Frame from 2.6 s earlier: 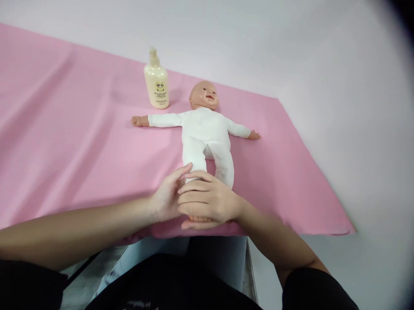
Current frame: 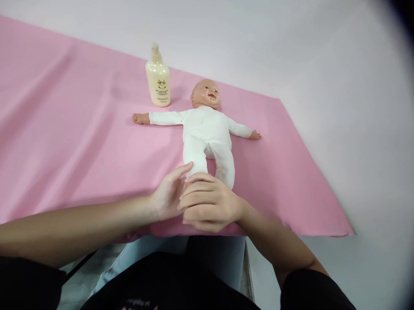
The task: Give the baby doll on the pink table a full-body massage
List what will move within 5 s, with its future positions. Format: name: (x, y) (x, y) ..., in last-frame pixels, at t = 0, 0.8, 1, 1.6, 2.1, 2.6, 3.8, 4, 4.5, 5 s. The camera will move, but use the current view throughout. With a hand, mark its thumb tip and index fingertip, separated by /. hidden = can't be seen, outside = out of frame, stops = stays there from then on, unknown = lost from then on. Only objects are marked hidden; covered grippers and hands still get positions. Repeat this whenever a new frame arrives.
left hand: (195, 165)/(200, 177) (194, 165)/(211, 174) (194, 165)/(212, 173) (195, 166)/(212, 178) (195, 166)/(211, 176) (195, 167)/(209, 178) (190, 154)/(203, 164) (195, 157)/(200, 158) (188, 154)/(181, 139) (206, 196)/(207, 200)
right hand: (184, 221)/(185, 221) (183, 221)/(184, 227) (182, 221)/(185, 227) (186, 219)/(193, 222) (189, 219)/(194, 223) (185, 221)/(192, 221) (215, 157)/(209, 159) (212, 154)/(210, 154) (204, 175)/(214, 181) (207, 174)/(214, 180)

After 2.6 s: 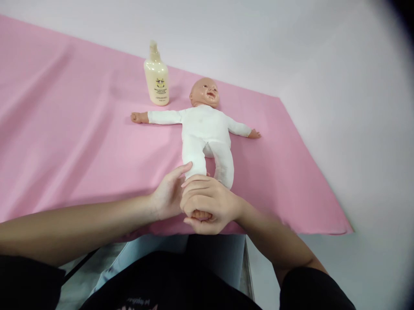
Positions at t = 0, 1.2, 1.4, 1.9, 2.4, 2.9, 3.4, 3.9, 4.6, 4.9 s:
left hand: (194, 166)/(208, 177) (189, 153)/(203, 163) (194, 156)/(199, 157) (187, 152)/(180, 138) (205, 195)/(207, 199) (206, 226)/(201, 216) (207, 219)/(219, 209) (198, 192)/(217, 182) (204, 185)/(198, 196) (204, 184)/(194, 199)
right hand: (184, 220)/(192, 220) (214, 155)/(208, 158) (211, 152)/(209, 152) (203, 174)/(213, 179) (206, 173)/(213, 179) (209, 170)/(215, 177) (248, 154)/(223, 162) (218, 188)/(201, 161) (202, 183)/(202, 175) (194, 197)/(204, 180)

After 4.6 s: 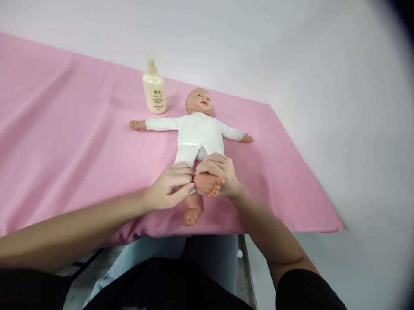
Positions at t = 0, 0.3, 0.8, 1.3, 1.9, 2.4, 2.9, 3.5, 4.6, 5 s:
left hand: (196, 183)/(191, 195) (196, 182)/(188, 197) (197, 184)/(191, 199) (196, 186)/(197, 197) (197, 191)/(197, 204) (200, 197)/(204, 203) (201, 199)/(205, 205) (200, 197)/(208, 198) (197, 192)/(210, 196) (198, 193)/(208, 199)
right hand: (196, 183)/(196, 176) (188, 196)/(198, 180) (195, 200)/(199, 185) (195, 204)/(199, 183) (202, 203)/(196, 182) (208, 204)/(198, 154) (206, 198)/(184, 178) (187, 201)/(182, 175) (196, 194)/(182, 177) (198, 196)/(182, 180)

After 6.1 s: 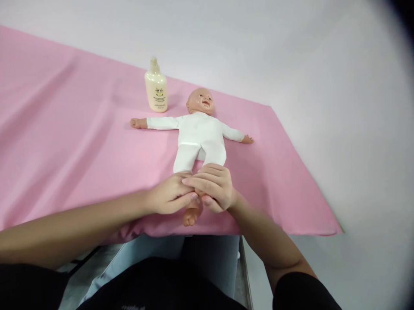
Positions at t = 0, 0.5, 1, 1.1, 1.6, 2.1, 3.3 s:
left hand: (197, 194)/(203, 201) (198, 194)/(205, 198) (199, 197)/(210, 193) (197, 189)/(207, 188) (197, 177)/(200, 174) (187, 166)/(196, 155) (187, 164)/(195, 157)
right hand: (199, 201)/(179, 183) (204, 205)/(182, 182) (188, 202)/(187, 169) (188, 192)/(189, 163) (184, 201)/(188, 180) (194, 209)/(191, 203) (213, 243)/(207, 221)

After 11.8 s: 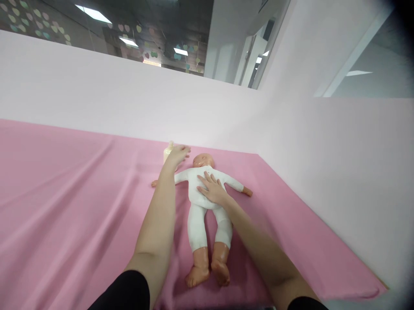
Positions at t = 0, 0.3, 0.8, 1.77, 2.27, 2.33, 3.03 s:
left hand: (189, 150)/(189, 150) (170, 143)/(172, 142) (167, 146)/(171, 142) (215, 176)/(213, 164) (209, 177)/(205, 166) (209, 179)/(205, 167) (208, 190)/(212, 187)

